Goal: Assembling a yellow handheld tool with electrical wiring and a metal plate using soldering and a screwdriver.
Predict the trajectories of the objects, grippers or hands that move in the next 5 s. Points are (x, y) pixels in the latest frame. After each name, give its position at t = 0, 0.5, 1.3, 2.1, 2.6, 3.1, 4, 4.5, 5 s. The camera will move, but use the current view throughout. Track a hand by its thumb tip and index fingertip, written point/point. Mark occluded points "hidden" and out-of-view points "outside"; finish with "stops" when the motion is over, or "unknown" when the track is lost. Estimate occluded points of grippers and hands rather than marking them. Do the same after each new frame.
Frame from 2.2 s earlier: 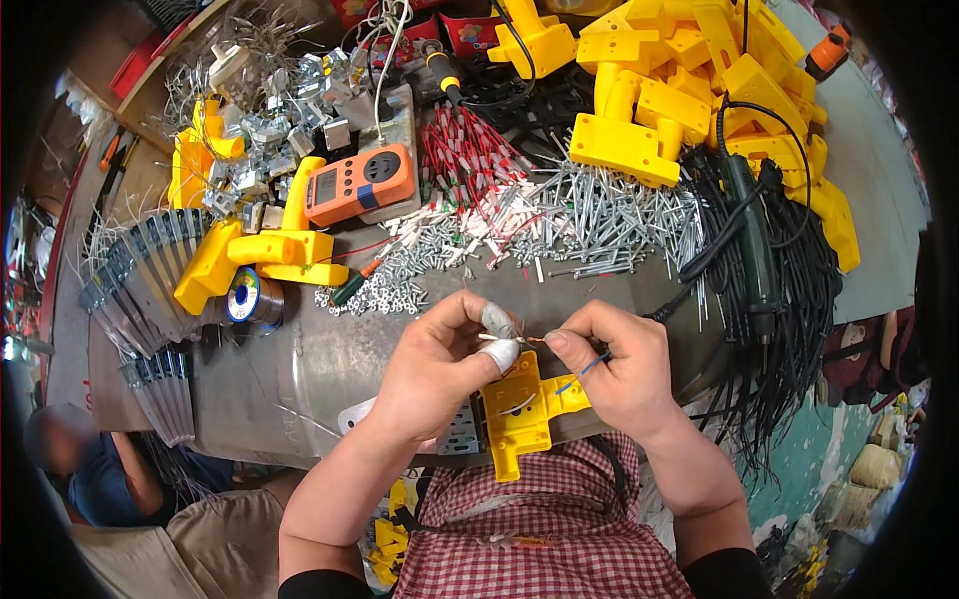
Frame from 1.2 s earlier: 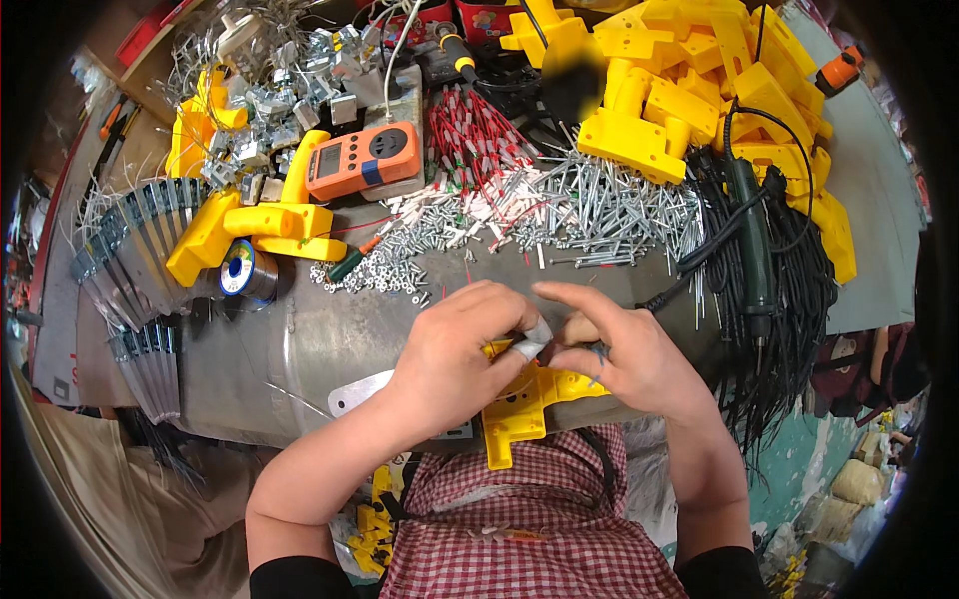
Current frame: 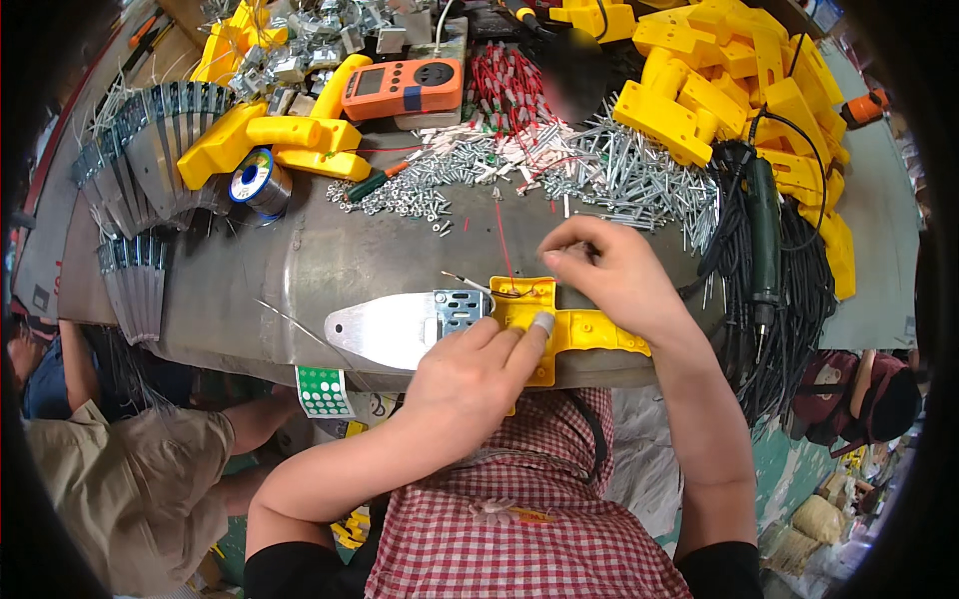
indicator light with red leads: (502, 240) hidden hidden (553, 326) (545, 337) (539, 330) (543, 348) hidden hidden
left hand: (512, 368)/(531, 335) (469, 319)/(470, 301) (483, 316)/(480, 304) (484, 313)/(478, 246) (490, 317)/(483, 273) (500, 313)/(477, 262) (498, 313)/(485, 252) (490, 307)/(478, 256) (513, 370)/(539, 335)
right hand: (549, 253)/(546, 249) (504, 344)/(509, 334) (500, 328)/(522, 327) (529, 281)/(531, 274) (523, 298)/(523, 286) (520, 290)/(525, 296) (519, 304)/(528, 298) (519, 302)/(519, 295) (549, 250)/(538, 246)

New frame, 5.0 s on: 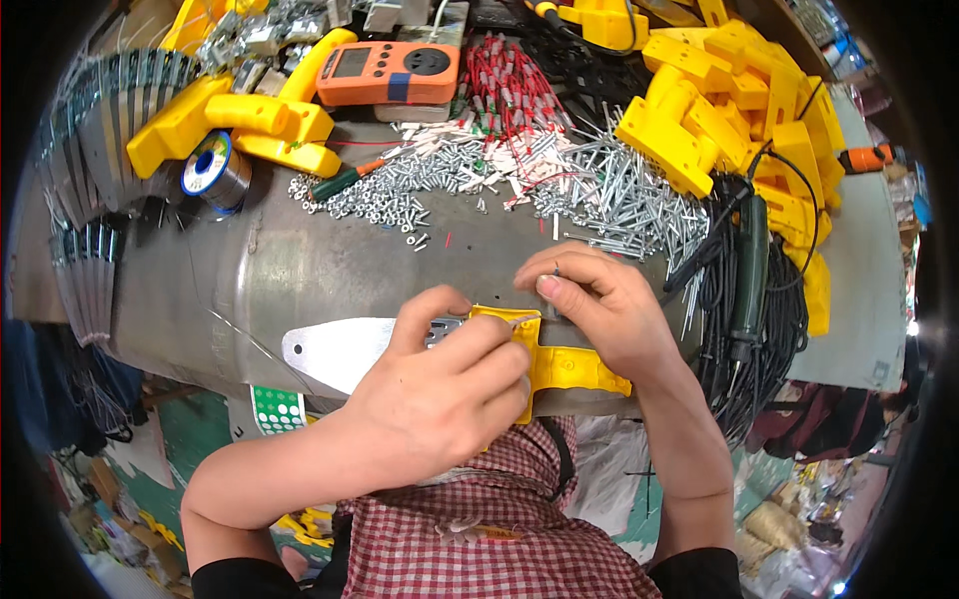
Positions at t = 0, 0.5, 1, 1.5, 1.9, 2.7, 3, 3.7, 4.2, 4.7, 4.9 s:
white insulating sleeve: hidden hidden hidden hidden hidden hidden hidden hidden (447, 245) (462, 298) (471, 299)
left hand: (493, 408)/(525, 377) (480, 299)/(480, 276) (450, 307)/(483, 284) (471, 308)/(461, 297) (467, 317)/(470, 286) (476, 334)/(471, 303) (461, 314)/(471, 288) (476, 192)/(490, 166) (427, 253)/(438, 232) (456, 309)/(454, 287) (464, 306)/(460, 283)
right hand: (539, 280)/(525, 273) (508, 305)/(498, 299) (506, 316)/(490, 310) (505, 318)/(526, 304) (507, 317)/(515, 302) (505, 326)/(519, 314) (504, 327)/(512, 317) (487, 334)/(494, 323) (494, 363)/(494, 340) (508, 328)/(514, 323) (508, 328)/(516, 324)

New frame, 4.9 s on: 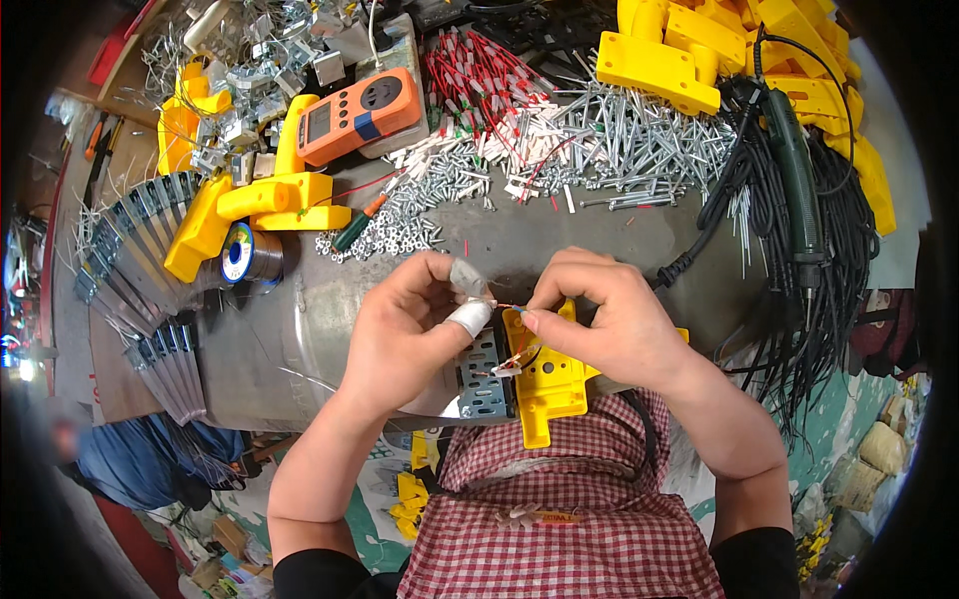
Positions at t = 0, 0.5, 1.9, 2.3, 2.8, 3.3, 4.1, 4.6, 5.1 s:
yellow tool housing with metal plate and wiring: (545, 368) (545, 368) (545, 368) (545, 368) (545, 368) (545, 368) (546, 363) (546, 363) (528, 356)
silver thermostat with probe: hidden hidden hidden hidden (272, 87) (635, 392) hidden hidden hidden
white insulating sleeve: (489, 304) (535, 310) hidden hidden hidden hidden (521, 334) stops
left hand: (484, 313)/(474, 292) (524, 326)/(533, 295) (273, 93)/(268, 72) (261, 115)/(268, 100) (231, 102)/(246, 79) (345, 379)/(343, 343) (495, 423)/(461, 322) (496, 423)/(440, 314) (499, 356)/(487, 290)
right hand: (532, 322)/(543, 315) (552, 333)/(558, 314) (571, 275)/(561, 249) (534, 271)/(526, 258) (410, 143)/(375, 54) (621, 396)/(573, 367) (664, 396)/(651, 376) (590, 393)/(575, 372) (585, 413)/(573, 358)

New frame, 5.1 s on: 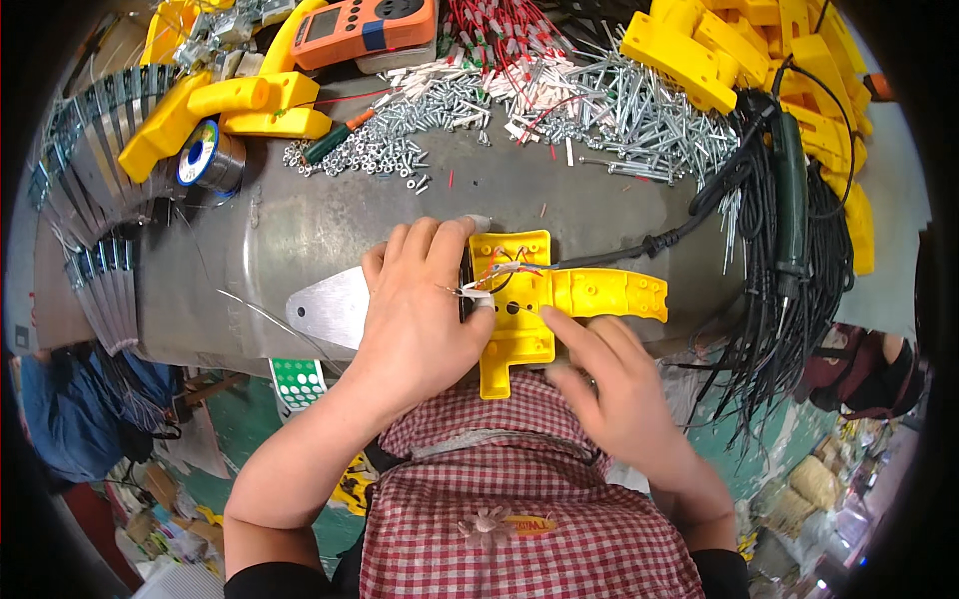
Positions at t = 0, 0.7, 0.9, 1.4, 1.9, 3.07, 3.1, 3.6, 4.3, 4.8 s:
yellow tool housing with metal plate and wiring: (509, 304) (511, 305) (515, 295) (511, 281) (510, 279) (497, 268) stops
black and yellow soldering iron: outside outside outside outside outside outside outside outside (585, 12) (519, 38)
silver thermostat with probe: hidden (525, 436) (523, 414) (548, 369) (563, 324) (517, 296) stops
length of solder wire: (277, 322) (277, 322) (277, 322) (277, 322) (277, 322) (270, 329) (266, 329) (255, 282) (243, 196) (250, 195)
left hand: (470, 303)/(470, 228) (477, 297)/(469, 230) (461, 352)/(451, 291) (469, 410)/(495, 372) (477, 411)/(499, 369) (350, 402)/(365, 382) (353, 402)/(366, 382) (366, 246)/(363, 208) (404, 212)/(402, 182) (405, 220)/(407, 192)
right hand: (556, 378)/(553, 316) (498, 432)/(502, 366) (495, 414)/(516, 344) (541, 401)/(556, 323) (567, 356)/(572, 291) (558, 345)/(548, 260) (561, 351)/(553, 270) (492, 82)/(490, 77) outside outside

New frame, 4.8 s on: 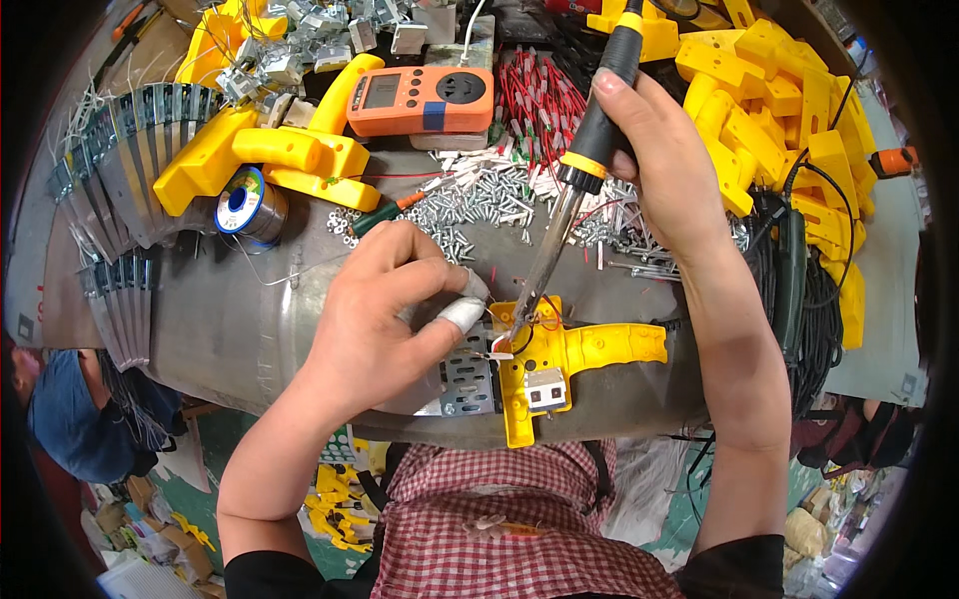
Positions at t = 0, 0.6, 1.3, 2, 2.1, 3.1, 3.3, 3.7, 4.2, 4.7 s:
black and yellow soldering iron: (583, 166) (567, 162) (617, 135) (602, 133) (599, 131) (550, 180) (543, 180) (545, 172) (675, 229) (646, 263)
length of solder wire: (307, 273) (300, 274) (301, 278) (300, 274) (301, 272) (290, 298) (289, 299) (298, 295) (306, 322) (326, 343)
left hand: (452, 315)/(457, 290) (455, 315)/(460, 291) (461, 296)/(453, 275) (461, 277)/(459, 254) (462, 280)/(459, 257) (425, 359)/(423, 334) (424, 361)/(419, 338) (429, 353)/(425, 329) (444, 398)/(439, 378) (481, 400)/(469, 385)
right hand: (599, 80)/(585, 106) (578, 79)/(565, 112) (643, 69)/(627, 100) (630, 64)/(618, 95) (628, 62)/(612, 91) (570, 90)/(550, 117) (562, 94)/(545, 110) (564, 83)/(553, 107) (714, 169)/(691, 186) (690, 189)/(668, 213)

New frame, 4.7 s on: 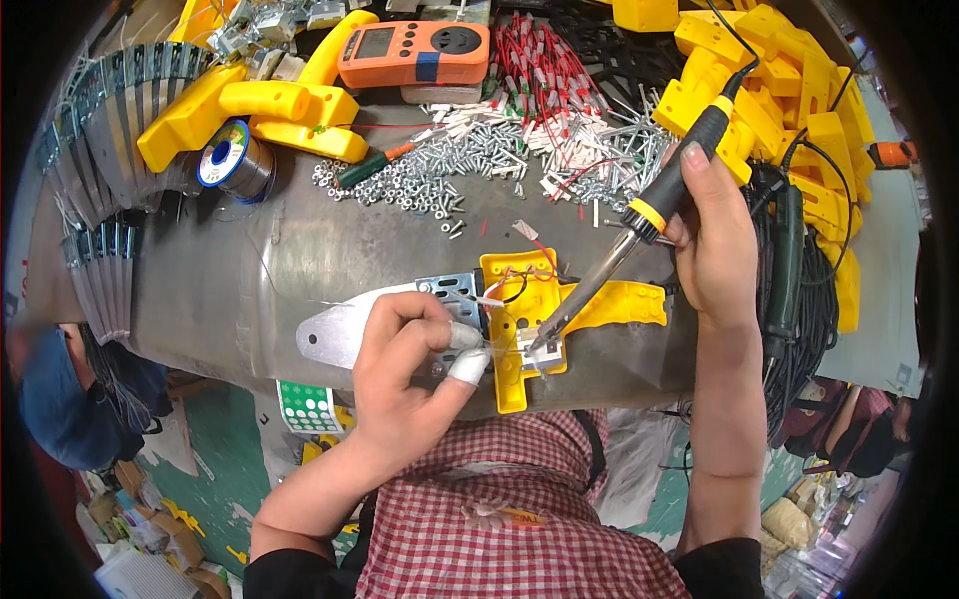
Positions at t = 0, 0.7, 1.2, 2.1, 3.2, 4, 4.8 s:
length of solder wire: (307, 299) (333, 299) (322, 317) stops
left hand: (471, 361)/(458, 343) (459, 351)/(447, 335) (460, 324)/(489, 293) (500, 338)/(499, 311) (505, 342)/(507, 316) (503, 339)/(503, 322) (502, 340)/(502, 322)
right hand: (692, 144)/(669, 169) (693, 147)/(668, 167) (686, 150)/(662, 174) (685, 153)/(653, 165) (701, 157)/(677, 173) (687, 165)/(663, 178) (682, 165)/(660, 178)

